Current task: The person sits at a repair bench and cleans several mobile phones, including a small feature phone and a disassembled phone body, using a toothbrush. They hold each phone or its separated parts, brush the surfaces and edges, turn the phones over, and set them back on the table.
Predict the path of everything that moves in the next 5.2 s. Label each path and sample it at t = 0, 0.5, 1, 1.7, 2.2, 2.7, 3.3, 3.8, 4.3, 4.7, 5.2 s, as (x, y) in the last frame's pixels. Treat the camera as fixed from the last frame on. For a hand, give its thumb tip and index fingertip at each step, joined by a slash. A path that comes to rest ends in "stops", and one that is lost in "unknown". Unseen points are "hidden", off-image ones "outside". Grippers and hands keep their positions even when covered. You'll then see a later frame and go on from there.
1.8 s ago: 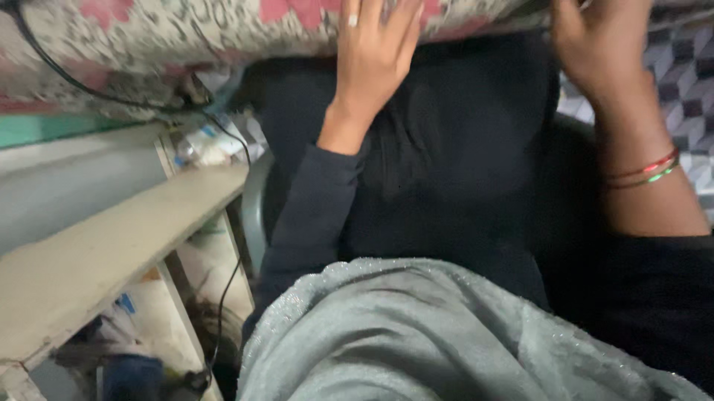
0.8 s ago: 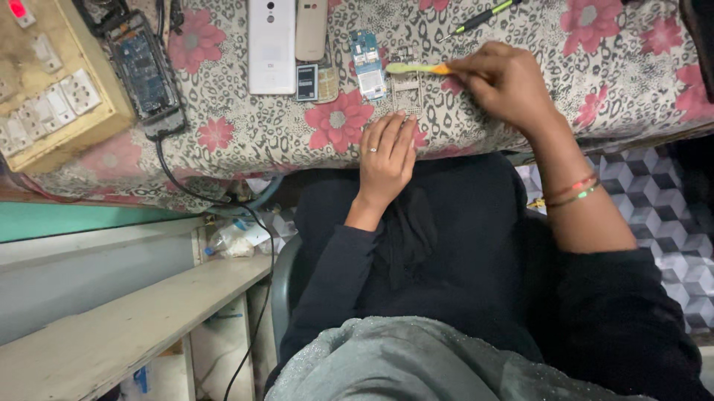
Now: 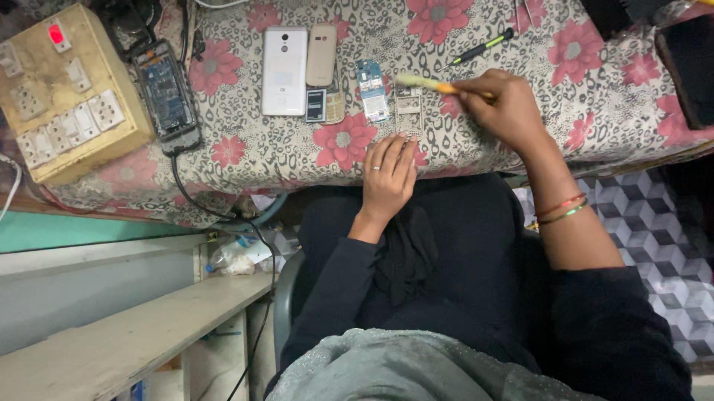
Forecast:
yellow-green toothbrush: (447, 88) (453, 84) (448, 123) (453, 137) (446, 141) (448, 136) (442, 114) (439, 86) (451, 76) (458, 72) (459, 71)
left hand: (411, 163)/(413, 139) (410, 164)/(411, 139) (409, 166)/(410, 141) (407, 165)/(409, 140) (405, 161)/(402, 144) (404, 160)/(400, 145) (407, 158)/(402, 141) (407, 157)/(403, 140) (404, 154)/(401, 134) (384, 112)/(381, 87) (370, 128)/(376, 108)
right hand: (463, 98)/(455, 85) (469, 100)/(465, 84) (474, 126)/(467, 113) (473, 151)/(465, 134) (471, 152)/(457, 136) (478, 147)/(458, 130) (464, 122)/(452, 108) (457, 92)/(451, 79) (467, 88)/(465, 73) (473, 87)/(472, 75) (474, 86)/(474, 75)

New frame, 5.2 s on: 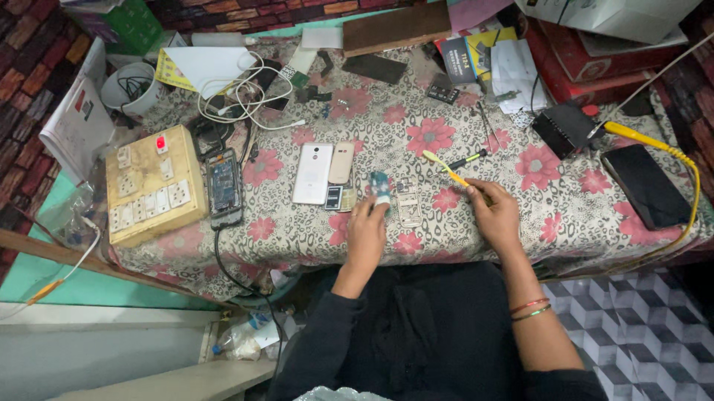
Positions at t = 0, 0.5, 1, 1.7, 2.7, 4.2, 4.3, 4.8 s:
blue phone circuit board with screen: (380, 190) (379, 191) (402, 195) (402, 194) (405, 193) (404, 200) (402, 199) (408, 199)
left hand: (381, 220)/(387, 203) (387, 214)/(394, 193) (402, 222)/(410, 201) (410, 225)/(415, 205) (408, 224)/(411, 210) (405, 230)/(410, 218) (404, 229)/(408, 217) (415, 228)/(415, 216)
right hand: (470, 189)/(469, 181) (470, 188)/(470, 180) (468, 186)/(468, 179) (459, 189)/(460, 181) (418, 191)/(408, 180) (419, 203)/(408, 192) (419, 202)/(409, 191) (421, 197)/(413, 188)

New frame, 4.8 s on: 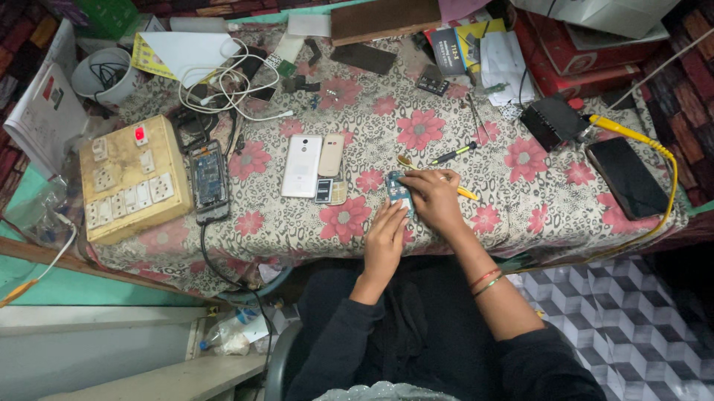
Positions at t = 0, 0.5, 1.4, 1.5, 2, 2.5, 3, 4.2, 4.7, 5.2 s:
left hand: (404, 220)/(405, 208) (398, 220)/(399, 208) (389, 220)/(382, 203) (389, 221)/(381, 204) (387, 219)/(382, 201) (367, 205)/(373, 186) (366, 203)/(371, 184) (365, 206)/(367, 182) (379, 205)/(371, 180) (375, 207)/(372, 186)
right hand: (411, 189)/(402, 180) (408, 191)/(402, 183) (401, 196)/(395, 176) (401, 197)/(396, 177) (399, 199)/(403, 169) (411, 185)/(406, 168) (412, 187)/(410, 171) (411, 191)/(408, 175) stops

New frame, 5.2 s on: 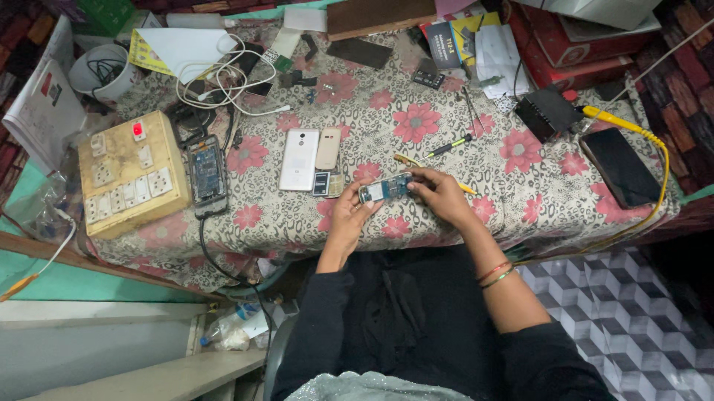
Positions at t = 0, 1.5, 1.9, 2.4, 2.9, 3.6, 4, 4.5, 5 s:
blue phone circuit board with screen: (386, 188) (385, 193) (385, 193) (399, 192) (394, 184) (399, 179) (423, 174) (404, 181) (403, 183)
pale phone housing frame: (385, 187) (382, 192) (383, 192) (398, 194) (396, 194) (393, 193) (402, 186) (400, 189) hidden
left hand: (373, 202)/(370, 180) (371, 196)/(371, 187) (370, 196)/(371, 187) (391, 203)/(384, 196) (382, 193)/(379, 182) (391, 204)/(390, 185) (403, 209)/(390, 186) stops
right hand: (409, 187)/(406, 170) (406, 193)/(402, 173) (407, 193)/(402, 174) (409, 171)/(410, 157) (417, 169)/(414, 159) (404, 196)/(410, 175) (428, 181)/(428, 160) (413, 188)/(414, 171) (408, 195)/(414, 175)

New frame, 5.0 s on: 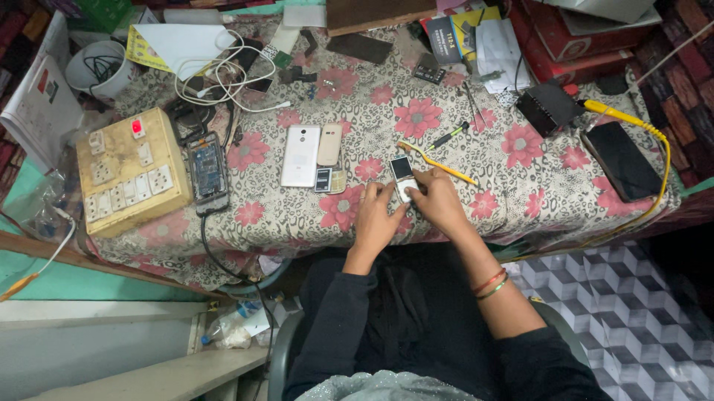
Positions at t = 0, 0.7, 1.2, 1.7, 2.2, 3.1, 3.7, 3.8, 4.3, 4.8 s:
blue phone circuit board with screen: (404, 179) (402, 180) (398, 181) (398, 182) (395, 178) (397, 182) (395, 179) (394, 180) (390, 181) (383, 178)
left hand: (405, 207)/(392, 182) (405, 206)/(391, 182) (405, 207)/(389, 183) (405, 207)/(391, 182) (393, 203)/(384, 181) (400, 208)/(392, 190) (396, 182)/(391, 175) (392, 180)/(387, 173) (390, 179)/(387, 175) (383, 171)/(384, 172)
right hand: (408, 191)/(415, 172) (407, 189)/(404, 169) (408, 194)/(401, 173) (404, 189)/(403, 174) (404, 178)/(400, 155) (401, 171)/(395, 153) (403, 178)/(397, 154) (402, 175)/(397, 152) (397, 174)/(397, 155) (385, 193)/(393, 179)

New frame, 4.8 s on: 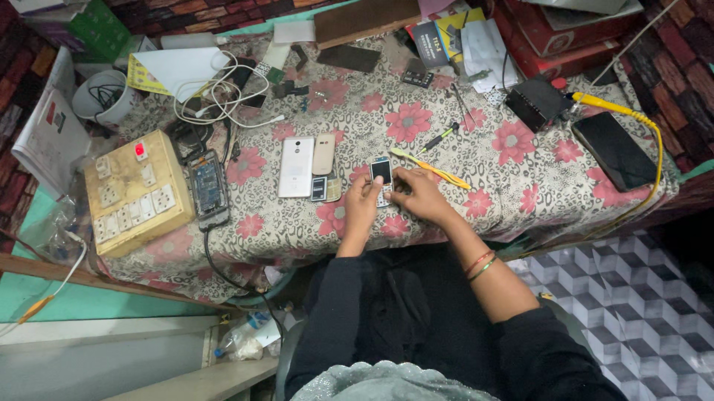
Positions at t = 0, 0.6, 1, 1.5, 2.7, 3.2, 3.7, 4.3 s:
blue phone circuit board with screen: (382, 183) (383, 180) (388, 173) (384, 176) (393, 193) (399, 205) (397, 197) (391, 193)
small black-and-silver phone battery: (318, 188) (318, 188) (318, 188) (318, 188) (366, 199) (384, 211) hidden hidden
left hand: (381, 176)/(382, 176) (381, 174)/(383, 172) (380, 179)/(375, 165) (368, 195)/(365, 177) (356, 199)/(352, 185) (380, 207)/(382, 196) (395, 215)/(388, 201) (396, 212)/(381, 193)
right hand: (385, 197)/(392, 183) (381, 194)/(390, 179) (386, 187)/(393, 169) (384, 188)/(390, 166) (393, 193)/(393, 176) (401, 204)/(397, 194) (406, 184)/(395, 168) (398, 193)/(384, 179)

